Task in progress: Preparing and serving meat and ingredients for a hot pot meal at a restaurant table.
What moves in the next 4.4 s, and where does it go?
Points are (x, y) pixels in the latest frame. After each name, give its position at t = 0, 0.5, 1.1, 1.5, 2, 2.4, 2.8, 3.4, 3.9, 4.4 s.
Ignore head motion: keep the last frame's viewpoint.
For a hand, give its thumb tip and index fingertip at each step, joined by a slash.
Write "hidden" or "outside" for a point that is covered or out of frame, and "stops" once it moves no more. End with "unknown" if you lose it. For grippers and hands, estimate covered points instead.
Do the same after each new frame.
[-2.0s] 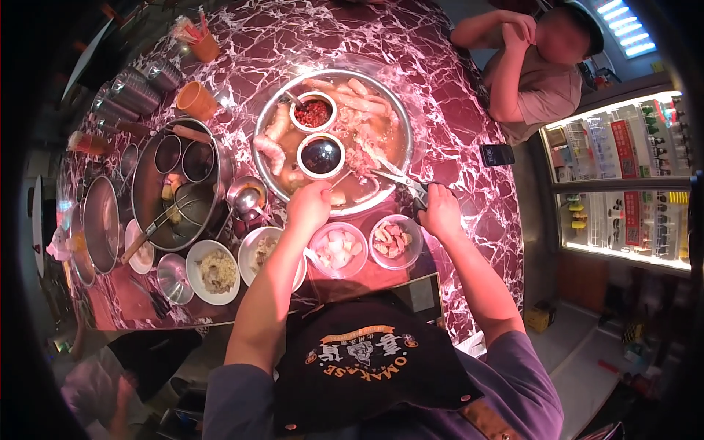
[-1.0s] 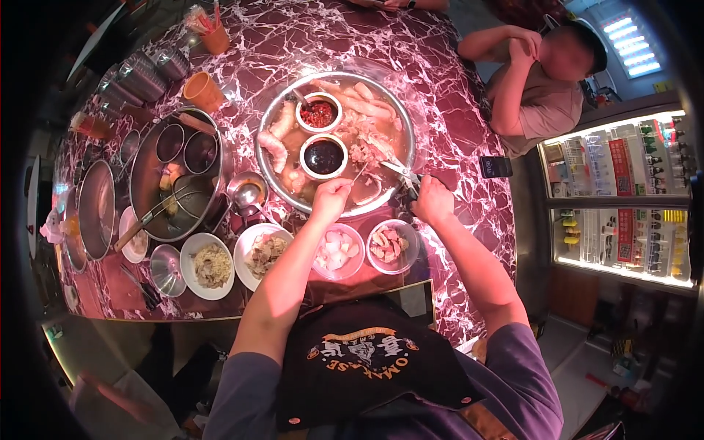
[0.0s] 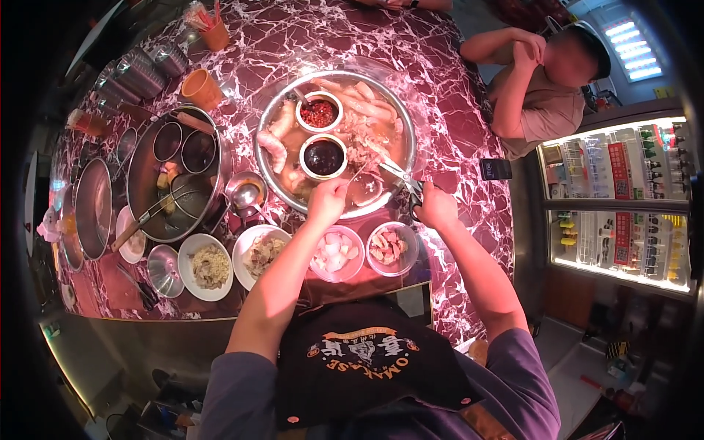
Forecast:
black-handled kitchen scissors: (406, 178) (406, 182) (412, 170) (422, 174) (410, 165) (419, 166) (414, 163) (416, 168) (373, 228) (224, 306)
thin metal skewer: (356, 174) (362, 171) (364, 168) (360, 172) (375, 177) (370, 175) (368, 180) (351, 176) (275, 209) (205, 302)
ragged piece of cooked meat: hidden hidden hidden hidden (380, 166) (378, 164) (375, 169) (364, 168) (287, 172) (199, 276)
left hand: (345, 185)/(347, 182) (352, 184)/(353, 180) (356, 180)/(359, 176) (354, 182)/(358, 178) (367, 186)/(369, 183) (364, 185)/(368, 181) (362, 188)/(367, 185) (340, 186)/(347, 182) (265, 231)/(274, 224) (207, 320)/(212, 313)
right hand: (419, 207)/(429, 194) (416, 209)/(428, 195) (429, 190)/(434, 180) (437, 200)/(450, 182) (425, 181)/(431, 165) (441, 177)/(441, 176) (432, 184)/(440, 164) (434, 189)/(442, 173) (359, 252)/(364, 255) (223, 321)/(235, 327)

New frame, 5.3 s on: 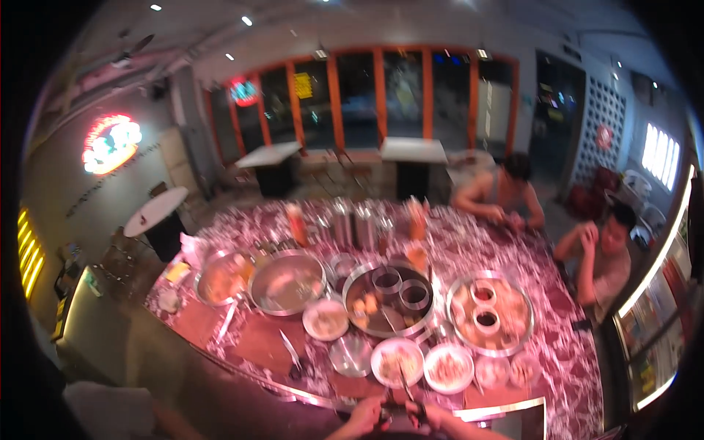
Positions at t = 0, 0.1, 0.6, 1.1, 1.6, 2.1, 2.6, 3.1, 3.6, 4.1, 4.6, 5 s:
black-handled kitchen scissors: (408, 394) (404, 386) (403, 395) (413, 395) (418, 387) (426, 386) (419, 380) (425, 381) (421, 381) (434, 381) (430, 371) (453, 391)
thin metal skewer: hidden hidden hidden (377, 399) (386, 385) (384, 382) (386, 381) (389, 381) (395, 382) (382, 366) (363, 374) (366, 374)
left hand: (381, 398)/(386, 400) (380, 390)/(386, 394) (374, 399)/(380, 403) (368, 410)/(372, 411) (381, 391)/(381, 391) (379, 389)/(379, 388) (382, 390)/(382, 388) (384, 388)/(384, 386) (389, 392)/(389, 390) (374, 374)/(373, 377) (361, 384)/(362, 384) (376, 380)/(376, 378)
right hand: (407, 403)/(405, 416) (403, 397)/(402, 410) (400, 405)/(403, 411) (409, 405)/(413, 412) (422, 405)/(433, 400) (421, 409)/(439, 398) (427, 402)/(437, 392) (431, 404)/(446, 390) (420, 402)/(440, 394) (452, 397)/(454, 385) (445, 392)/(451, 377) (458, 408)/(466, 398)

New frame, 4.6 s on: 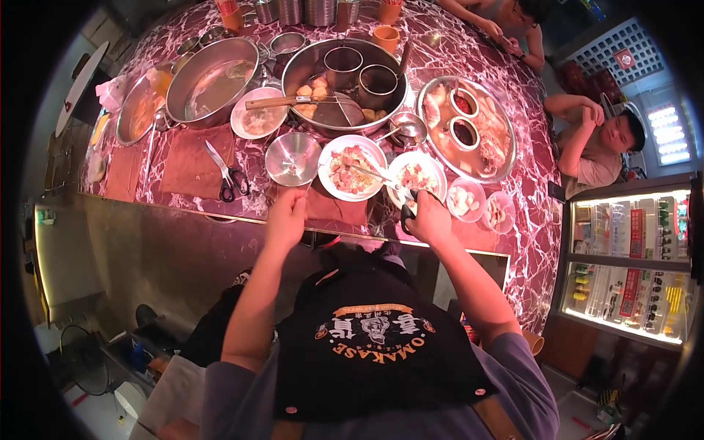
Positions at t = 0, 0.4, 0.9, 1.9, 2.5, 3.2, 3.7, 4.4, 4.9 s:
black-handled kitchen scissors: (394, 185) (420, 217) (424, 224) (244, 174) (312, 196) (507, 256) (517, 223) (515, 175) (519, 171)
thin metal skewer: (308, 186) (313, 183) hidden hidden hidden (429, 173) (417, 176) (468, 159) (487, 153)
white bowl of noodles and meat: (352, 167) (352, 167) (351, 168) (166, 168) (162, 164) stops
white bowl of chopped meat: (416, 179) (416, 179) (416, 183) (205, 174) (199, 169) stops
left hand: (306, 200)/(306, 200) (325, 191)/(324, 188) (333, 189)/(329, 180) (169, 191)/(167, 191) (157, 212)/(160, 207) (425, 184)/(422, 181) (412, 193)/(411, 183) (456, 165)/(455, 163) (478, 158)/(476, 158)
right hand: (410, 217)/(419, 198) (424, 242)/(434, 231) (427, 208)/(426, 209) (237, 175)/(238, 173) (317, 222)/(322, 212) (492, 253)/(490, 256) (510, 237)/(521, 233) (525, 194)/(527, 189) (527, 191)/(530, 187)

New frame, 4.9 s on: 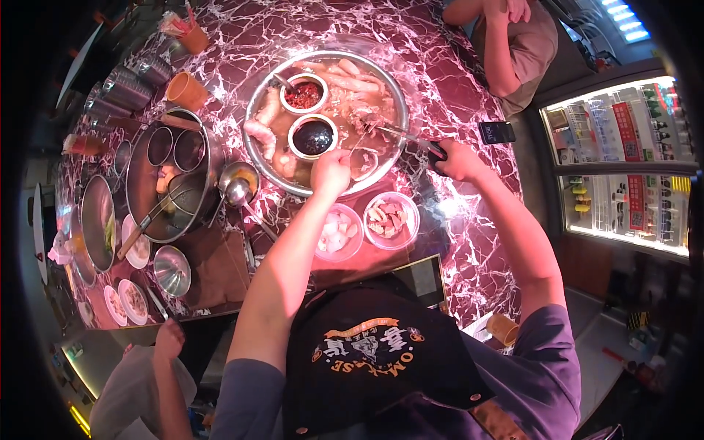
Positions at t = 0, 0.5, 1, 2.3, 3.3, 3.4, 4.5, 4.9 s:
black-handled kitchen scissors: (418, 140) (414, 137) (422, 140) (417, 297) (413, 318) (412, 317) (401, 314) (411, 292)
thin metal skewer: (359, 141) (369, 135) (369, 119) hidden hidden hidden hidden (311, 238)
small dark piece of cooked meat: (372, 124) (382, 129) (378, 124) hidden hidden hidden hidden (327, 221)
left hand: (347, 156)/(348, 154) (362, 143)/(363, 139) (358, 134)/(359, 131) (303, 222)/(307, 211) (308, 231)/(312, 220) (309, 232)/(313, 222) (297, 238)/(299, 231) (298, 255)/(302, 244)
right hand: (437, 164)/(443, 154) (433, 162)/(442, 143) (441, 161)/(447, 150) (401, 313)/(412, 308) (397, 339)/(402, 335) (398, 340)/(402, 334) (393, 337)/(399, 330) (414, 321)/(431, 307)

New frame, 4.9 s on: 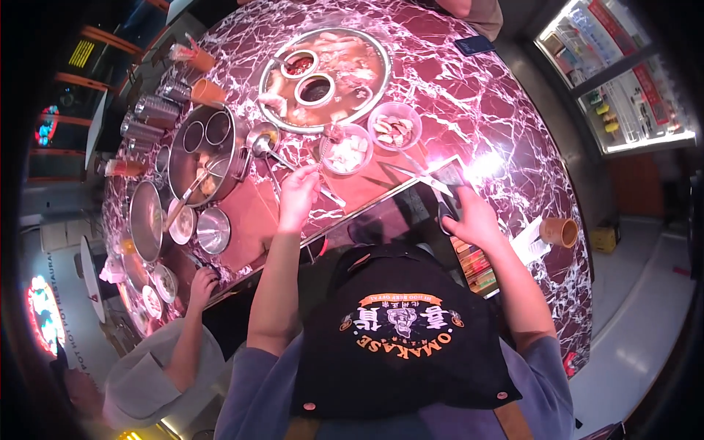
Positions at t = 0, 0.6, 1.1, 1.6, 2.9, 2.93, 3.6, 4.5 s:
black-handled kitchen scissors: (433, 185) (388, 160) (382, 154) (402, 155) (385, 174) (386, 174) (383, 180) (367, 164)
thin metal skewer: (326, 156) (339, 165) (340, 166) (340, 167) (345, 169) (345, 168) hidden (319, 161)
small dark piece of cooked meat: (334, 135) (345, 148) (345, 149) (344, 147) (349, 160) (349, 159) hidden (344, 147)
left hand: (316, 172)/(319, 164) (330, 184)/(336, 179) (331, 185)/(332, 179) (332, 186)/(337, 181) (337, 182)/(344, 179) (337, 182)/(344, 179) (318, 175)/(327, 170) (300, 166)/(306, 166)
right hand: (446, 217)/(460, 199) (409, 181)/(414, 161) (405, 175)/(416, 148) (428, 176)/(435, 156) (397, 198)/(410, 182) (397, 198)/(410, 181) (403, 211)/(407, 201) (383, 183)/(387, 174)

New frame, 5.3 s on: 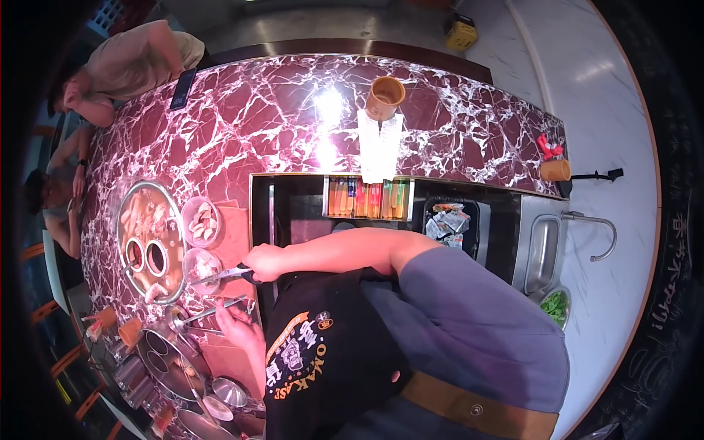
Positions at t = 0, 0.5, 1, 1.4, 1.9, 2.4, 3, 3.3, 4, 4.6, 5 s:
black-handled kitchen scissors: (228, 274) (232, 269) (244, 247) (186, 217) (164, 209) (167, 198) (171, 190) (172, 200) (173, 195) (177, 195) (169, 193)
thin metal skewer: (211, 295) (220, 296) (222, 293) (211, 308) (164, 248) (168, 236) (169, 227) (169, 231) (162, 243) hidden hidden
left hand: (219, 307)/(220, 299) (231, 302)/(232, 294) (238, 305)/(233, 301) (220, 318)/(217, 312) (169, 266)/(170, 261) (171, 248)/(171, 243) (174, 239)/(174, 234) (173, 243)/(174, 238) (167, 256)/(167, 252) (176, 239)/(181, 237) (177, 247)/(179, 244)
right hand: (259, 280)/(254, 268) (259, 276)/(252, 260) (262, 254)/(252, 240) (207, 214)/(193, 195) (179, 205)/(166, 187) (183, 191)/(168, 181) (187, 184)/(174, 172) (187, 198)/(174, 184) (187, 187)/(175, 179) (200, 188)/(186, 177) (190, 188)/(171, 174)

